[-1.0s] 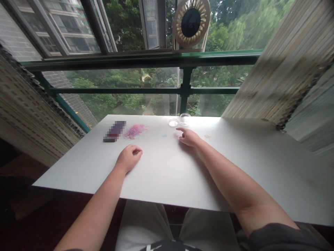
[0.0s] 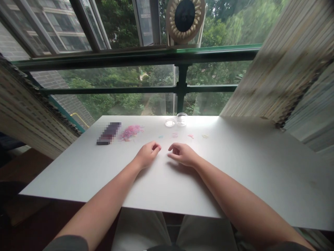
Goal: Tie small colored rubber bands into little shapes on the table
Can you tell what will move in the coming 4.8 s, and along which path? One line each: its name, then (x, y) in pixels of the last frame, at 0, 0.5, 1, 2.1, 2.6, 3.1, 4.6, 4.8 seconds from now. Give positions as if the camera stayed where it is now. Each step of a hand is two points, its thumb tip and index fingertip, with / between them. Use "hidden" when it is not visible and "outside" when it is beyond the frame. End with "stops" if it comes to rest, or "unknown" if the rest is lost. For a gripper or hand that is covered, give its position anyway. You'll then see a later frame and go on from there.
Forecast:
left hand: (160, 148)/(161, 150) (170, 144)/(170, 145) (171, 146)/(171, 147) stops
right hand: (170, 156)/(170, 153) (174, 147)/(173, 147) stops

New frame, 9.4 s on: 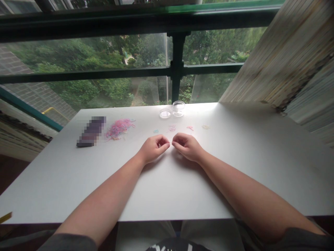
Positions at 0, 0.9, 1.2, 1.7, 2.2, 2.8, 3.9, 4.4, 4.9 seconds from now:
yellow rubber band: (171, 144) (171, 144) (173, 142) (210, 120) (208, 125) (205, 127) stops
left hand: (170, 145)/(168, 146) (170, 145)/(169, 146) (170, 145)/(169, 146) (168, 146)/(168, 147) (169, 146)/(168, 146) (169, 146)/(168, 147) (169, 146)/(168, 147) (168, 146)/(168, 146) (157, 146)/(157, 145)
right hand: (174, 144)/(175, 146) (174, 145)/(174, 146) (176, 144)/(175, 145) (211, 121)/(209, 122) (209, 124)/(207, 124) (204, 127)/(205, 125) (207, 125)/(206, 126) (212, 121)/(208, 122) (179, 151)/(185, 154)

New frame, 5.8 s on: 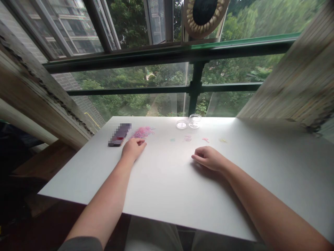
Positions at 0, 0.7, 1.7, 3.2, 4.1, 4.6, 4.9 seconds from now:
yellow rubber band: (145, 142) (146, 139) (188, 154) stops
left hand: (145, 144)/(144, 142) (149, 144)/(150, 144) (187, 156)/(185, 157) (188, 154)/(186, 156) (186, 150)/(186, 154) (185, 156)/(186, 154) (187, 154)/(185, 154)
right hand: (193, 157)/(201, 161) (191, 157)/(197, 161) (189, 154)/(190, 159) (191, 156)/(189, 155) (191, 154)/(191, 156) stops

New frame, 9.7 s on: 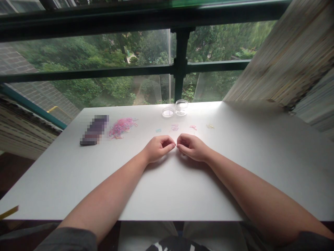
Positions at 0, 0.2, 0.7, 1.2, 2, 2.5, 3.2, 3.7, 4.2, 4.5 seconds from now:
yellow rubber band: (176, 145) (176, 144) (176, 145) (176, 145) (181, 142) (195, 130) (212, 124) stops
right hand: (178, 147)/(180, 148) (178, 147)/(179, 148) (179, 147)/(179, 148) (178, 147)/(179, 148) (183, 144)/(183, 145) (196, 132)/(196, 133) (214, 121)/(213, 123) (214, 124)/(212, 125) stops

